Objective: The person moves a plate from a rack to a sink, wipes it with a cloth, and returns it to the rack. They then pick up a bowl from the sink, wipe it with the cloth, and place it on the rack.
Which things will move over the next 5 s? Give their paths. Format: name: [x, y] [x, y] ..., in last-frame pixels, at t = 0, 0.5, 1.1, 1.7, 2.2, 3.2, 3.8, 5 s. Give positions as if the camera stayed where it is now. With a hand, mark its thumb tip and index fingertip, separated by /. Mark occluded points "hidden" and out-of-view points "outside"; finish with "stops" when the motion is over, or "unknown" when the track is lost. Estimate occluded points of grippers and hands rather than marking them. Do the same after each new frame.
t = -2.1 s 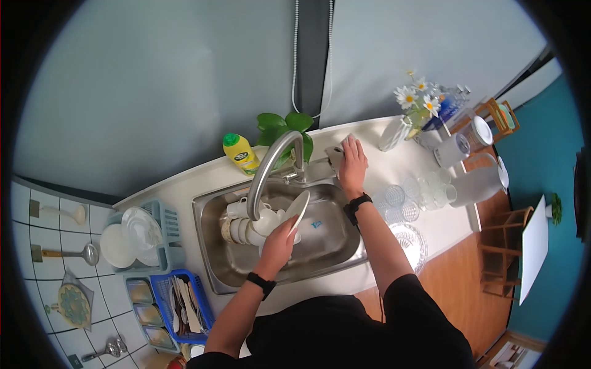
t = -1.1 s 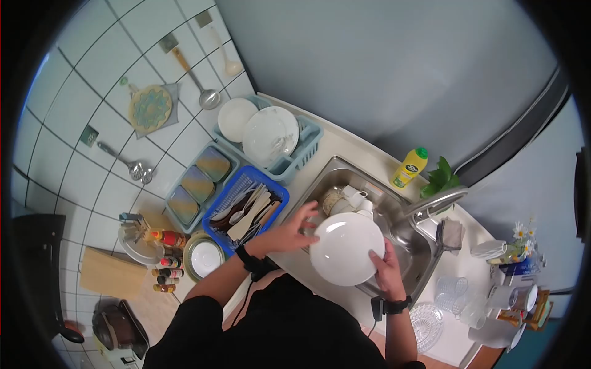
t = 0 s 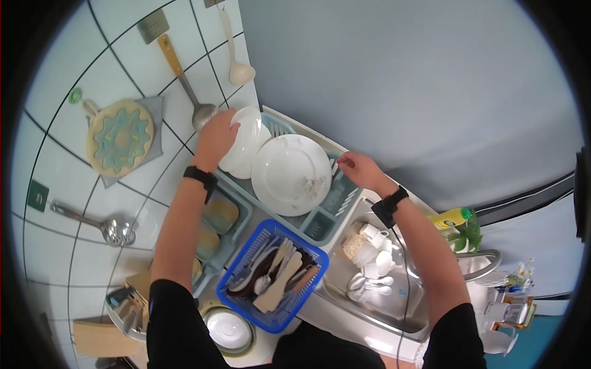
plain white plate: [241, 138] [243, 142] [251, 142] [253, 148] [249, 148] [242, 149] stops
left hand: [238, 124]/[234, 115] [239, 126]/[232, 122] [252, 129]/[245, 118] [265, 138]/[265, 128] [249, 139]/[247, 127] [240, 147]/[237, 128] [356, 290]/[360, 286] [357, 302]/[351, 302]
right hand: [342, 166]/[340, 164] [306, 153]/[311, 144] [307, 154]/[311, 141] [307, 156]/[309, 141] [309, 154]/[312, 142] [352, 214]/[354, 197] [407, 323]/[406, 321] [409, 330]/[409, 332]

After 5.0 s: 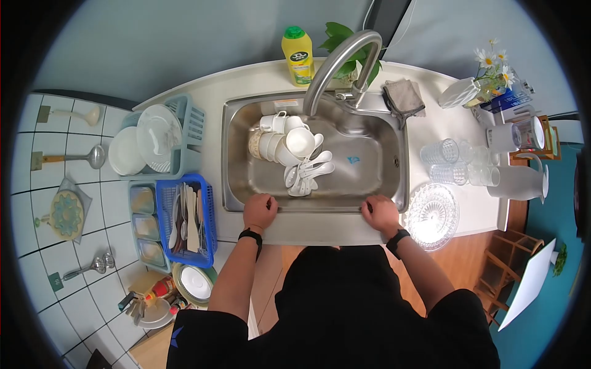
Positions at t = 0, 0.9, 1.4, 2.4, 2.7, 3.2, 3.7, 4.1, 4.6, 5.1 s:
gray dishcloth: [404, 97] [404, 97] [404, 97] [404, 97] [404, 97] [404, 97] [404, 97] [407, 95] [408, 92] [335, 166]
beige patterned bowl: [256, 144] [256, 144] [256, 144] [258, 144] [254, 150] [254, 172] [267, 171] [328, 162] [336, 175] [318, 178]
left hand: [272, 199]/[269, 202] [273, 200]/[269, 203] [271, 200]/[269, 202] [264, 159]/[260, 130] [266, 161]/[253, 140] [261, 181]/[242, 157] [243, 165]/[264, 159] [303, 147]/[331, 148] [318, 161]/[335, 159] [309, 157]/[330, 162]
right hand: [364, 204]/[370, 207] [366, 206]/[371, 207] [366, 205]/[370, 207] [274, 161]/[263, 141] [275, 159]/[261, 143] [272, 156]/[262, 141] [303, 135]/[303, 131] [391, 97]/[400, 83] [416, 92]/[419, 82] [326, 193]/[323, 166]

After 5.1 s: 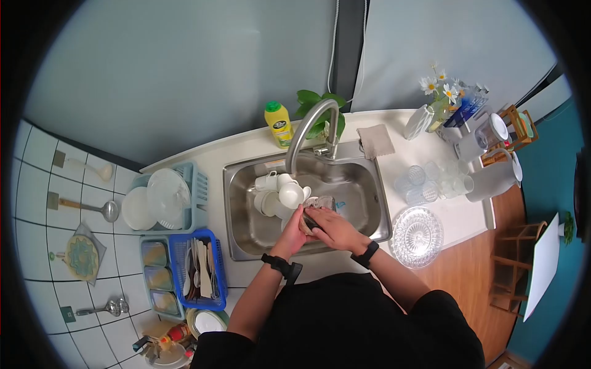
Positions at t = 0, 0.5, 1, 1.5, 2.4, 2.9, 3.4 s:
gray dishcloth: [319, 209] [298, 225] [291, 229] [285, 232] [311, 230] [303, 212] [281, 215]
beige patterned bowl: [307, 222] [283, 238] [274, 229] [278, 245] [287, 232] stops
left hand: [298, 205]/[315, 207] [279, 221]/[286, 214] [283, 231]/[271, 210] [264, 221]/[291, 224] [299, 241]/[278, 210] [264, 221]/[293, 217] [271, 221]/[297, 215]
right hand: [314, 231]/[309, 211] [297, 257]/[288, 236] [289, 253]/[284, 242] [291, 249]/[274, 238] [302, 235]/[295, 225] [302, 215]/[306, 200] [277, 230]/[282, 205]

